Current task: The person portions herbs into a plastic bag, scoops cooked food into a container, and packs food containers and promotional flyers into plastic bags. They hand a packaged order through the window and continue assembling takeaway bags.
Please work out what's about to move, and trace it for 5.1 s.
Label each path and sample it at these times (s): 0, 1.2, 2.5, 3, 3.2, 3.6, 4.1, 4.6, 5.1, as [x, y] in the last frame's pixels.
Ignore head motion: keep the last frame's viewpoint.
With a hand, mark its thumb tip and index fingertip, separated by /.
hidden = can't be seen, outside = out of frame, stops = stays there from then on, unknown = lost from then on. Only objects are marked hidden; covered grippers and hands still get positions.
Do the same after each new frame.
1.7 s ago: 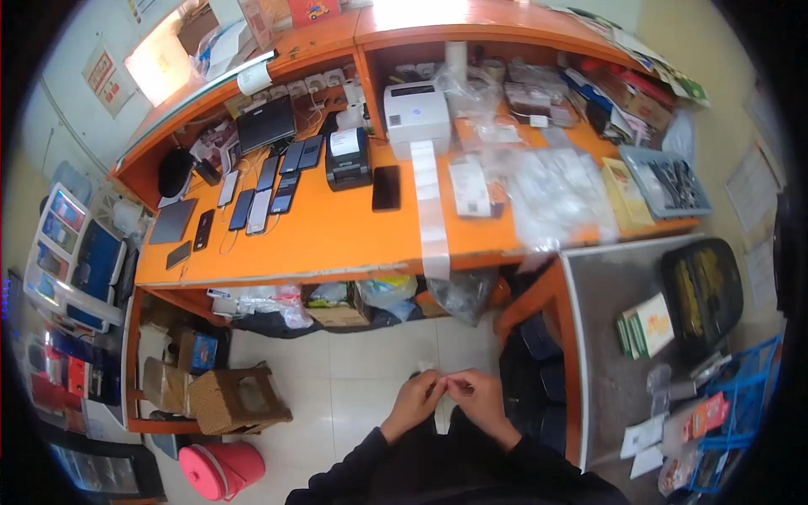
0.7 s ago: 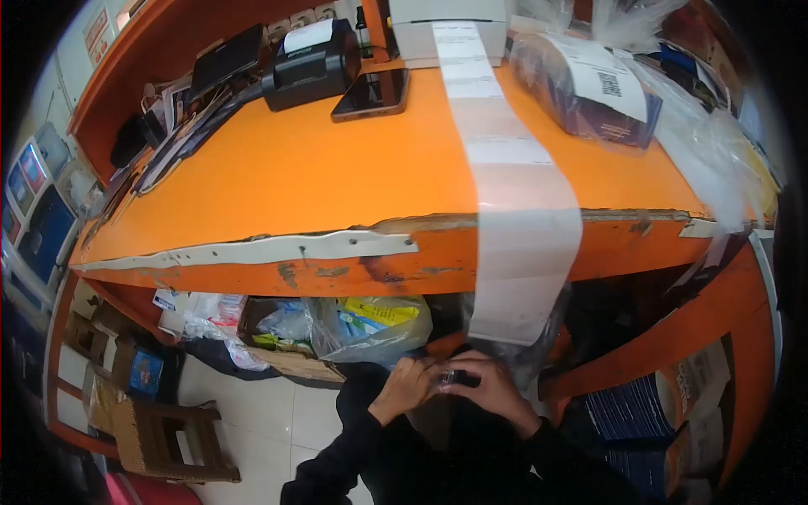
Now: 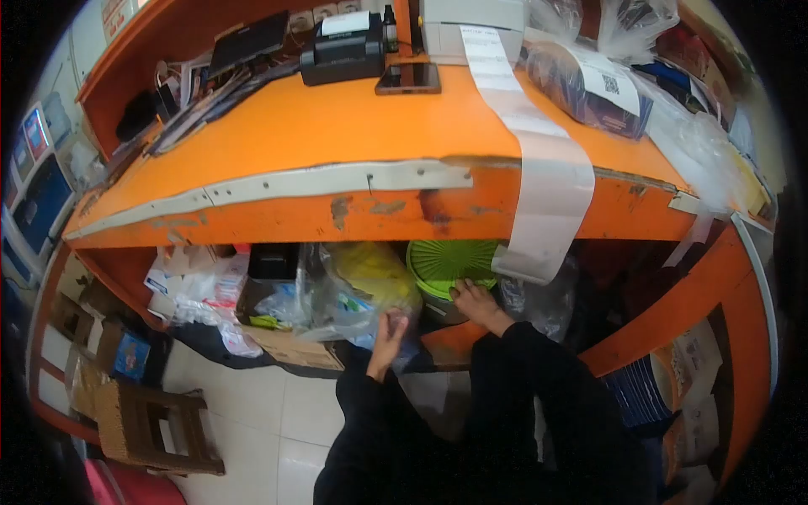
small clear zip bag: [396, 321] [419, 355] [374, 376] [390, 362] [403, 356] [405, 332] [416, 319] [461, 306] [456, 306]
round green ribbed lid: [454, 263] [474, 296] [358, 281] stops
clear tub of green herbs: [444, 303] [459, 327] [458, 328] [465, 312] stops
long black spoon: hidden hidden hidden hidden [496, 332] [497, 325] [499, 314] [502, 303] [502, 300]
left hand: [405, 319]/[402, 313] [418, 359]/[421, 346] [387, 383]/[369, 365] [403, 369]/[386, 349] [416, 366]/[397, 342] [416, 344]/[396, 317] [429, 329]/[413, 304] [476, 310]/[459, 294] [471, 309]/[454, 294]
right hand: [462, 300]/[456, 290] [466, 341]/[466, 328] [440, 323]/[436, 319] [503, 324]/[498, 317] [496, 338]/[492, 332] [504, 311]/[498, 319] [521, 302]/[514, 300] [532, 324]/[529, 318] [526, 323]/[521, 318]

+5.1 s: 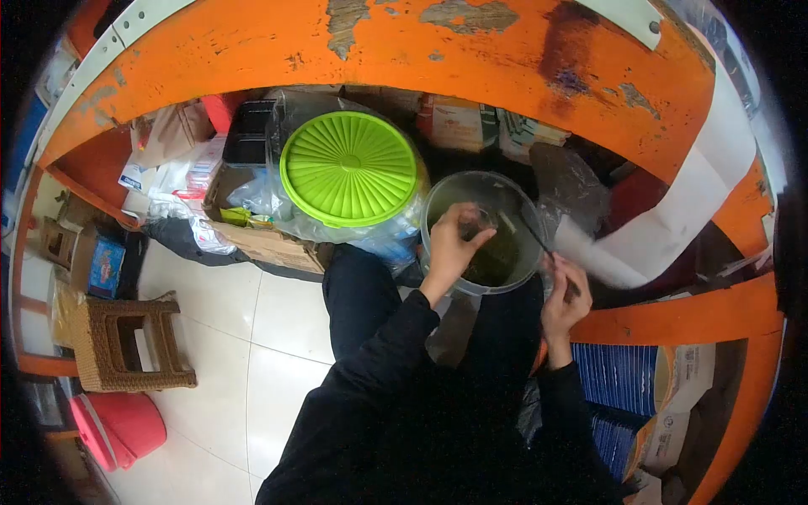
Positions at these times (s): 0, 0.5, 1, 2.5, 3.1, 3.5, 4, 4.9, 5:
small clear zip bag: [473, 223] [460, 207] [455, 200] [456, 205] [476, 216] [475, 214] [480, 217] [494, 219] [501, 224]
long black spoon: [533, 232] [518, 251] [530, 251] [528, 249] [558, 227] [557, 226] [526, 255] hidden hidden
left hand: [490, 232]/[473, 208] [482, 217]/[465, 198] [473, 210]/[455, 187] [473, 211]/[455, 190] [490, 224]/[473, 201] [494, 221]/[474, 202] [497, 223]/[481, 199] [496, 222]/[497, 207] [496, 231]/[498, 211]
right hand: [555, 269]/[551, 261] [523, 257]/[522, 257] [563, 248]/[554, 247] [531, 244]/[524, 249] [590, 249]/[585, 239] [586, 252]/[582, 243] [537, 254]/[561, 238] [520, 210]/[518, 205] [525, 212]/[523, 207]

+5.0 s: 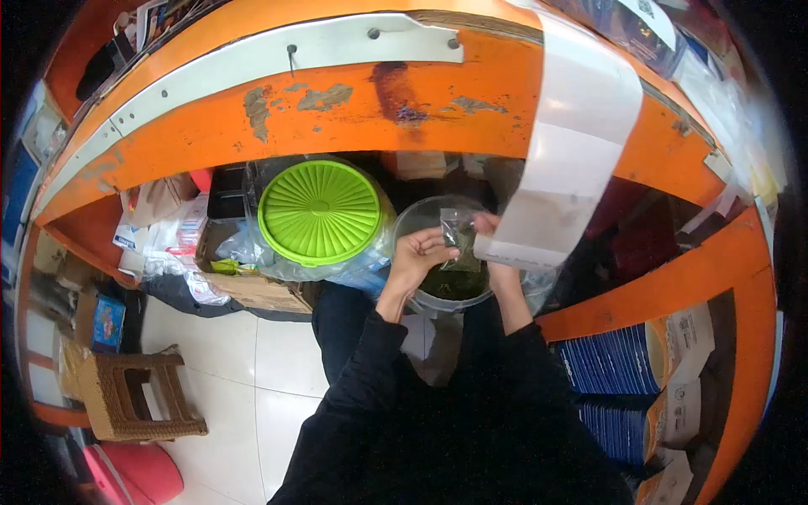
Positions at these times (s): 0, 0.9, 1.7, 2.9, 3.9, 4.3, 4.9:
small clear zip bag: [460, 240] [286, 322] [519, 289] [459, 316] hidden hidden hidden
round green ribbed lid: [318, 211] [318, 211] [511, 212] [450, 250] stops
left hand: [452, 247]/[452, 228] [263, 319]/[265, 312] [523, 278]/[524, 276] [465, 297]/[467, 290] unknown
right hand: [482, 225]/[480, 221] [353, 258]/[341, 245] [575, 265]/[575, 253] [495, 312]/[504, 286] unknown

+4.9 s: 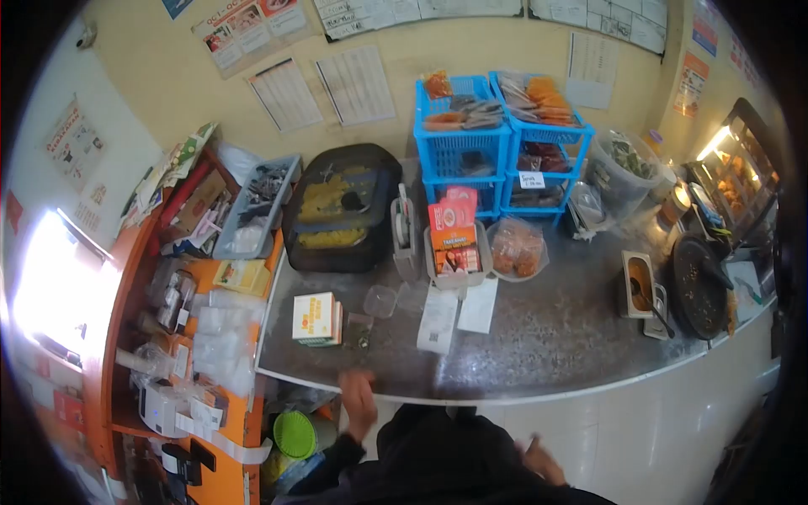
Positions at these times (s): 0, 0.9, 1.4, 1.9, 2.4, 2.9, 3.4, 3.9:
black mesh food cover: [343, 207] [340, 208] [321, 125] [320, 113] stops
small clear plastic container: [380, 300] [380, 300] [380, 300] [380, 300] [322, 274] [268, 263] [292, 207] [303, 206]
clear square container lid: [412, 297] hidden hidden hidden [344, 274] [408, 293] stops
black measuring scoop: [353, 202] [353, 202] [353, 202] [353, 202] [353, 202] [350, 201] [307, 180] [320, 195]
left hand: [373, 383]/[373, 380] [271, 235]/[280, 232] [230, 137]/[240, 134] [266, 128]/[268, 115] [289, 278]/[294, 235] [255, 251]/[252, 234] [276, 199]/[283, 193] [297, 194]/[284, 192]
right hand: [519, 435]/[537, 428] [361, 226]/[383, 224] [352, 203]/[355, 193] [354, 256]/[358, 241] [282, 263]/[293, 226] [359, 209]/[359, 204] [318, 188]/[316, 183] [328, 202]/[328, 201]

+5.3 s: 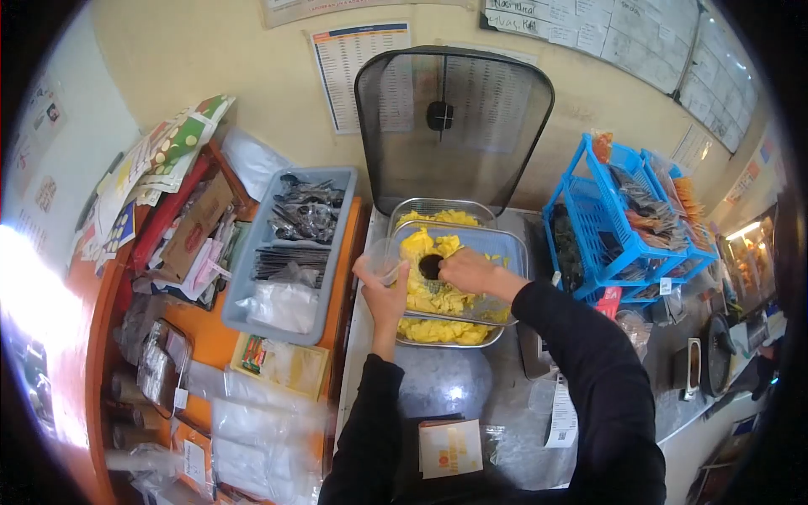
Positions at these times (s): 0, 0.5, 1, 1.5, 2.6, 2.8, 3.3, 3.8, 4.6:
small clear plastic container: [384, 263] [383, 263] [380, 260] [383, 262] [392, 268] [392, 269] [392, 265] [417, 266] [418, 266]
black measuring scoop: [432, 266] [427, 257] [458, 301] [457, 277] [441, 269] [439, 295] [445, 289] [453, 243] [440, 253]
left hand: [408, 264]/[370, 256] [406, 266]/[369, 256] [403, 263]/[368, 257] [407, 269]/[375, 248] [408, 274]/[376, 258] [408, 273]/[376, 258] [408, 271]/[378, 253] [438, 277]/[408, 250] [434, 283]/[407, 250]
right hand: [452, 278]/[451, 279] [452, 263]/[447, 264] [490, 308]/[472, 304] [479, 276]/[467, 276] [470, 292]/[454, 279] [471, 303]/[456, 296] [465, 287]/[454, 288] [480, 263]/[471, 252] [476, 274]/[462, 261]

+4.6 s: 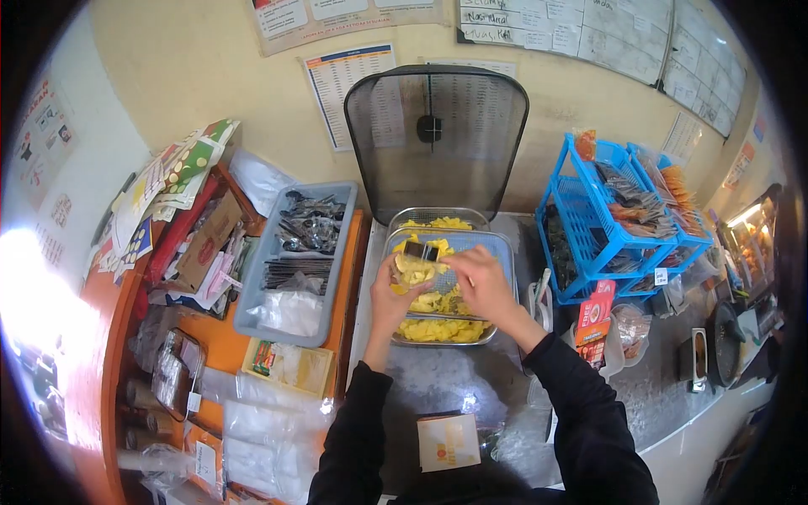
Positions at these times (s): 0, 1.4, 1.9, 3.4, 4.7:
black mesh food cover: [433, 139] [433, 139] [433, 139] [430, 155] [464, 302]
small clear plastic container: [412, 269] [411, 274] [415, 281] [286, 396] [515, 480]
clear square container lid: [540, 393] [540, 393] [540, 393] [540, 393] [548, 427]
black measuring scoop: [423, 252] [423, 252] [423, 267] [470, 299] [470, 299]
left hand: [425, 283]/[400, 254] [430, 287]/[406, 261] [431, 291]/[407, 263] [313, 413]/[274, 381] [525, 498]/[510, 463]
right hand: [460, 272]/[446, 260] [457, 274]/[447, 262] [456, 281]/[446, 274] [477, 136]/[455, 106] [548, 440]/[570, 402]

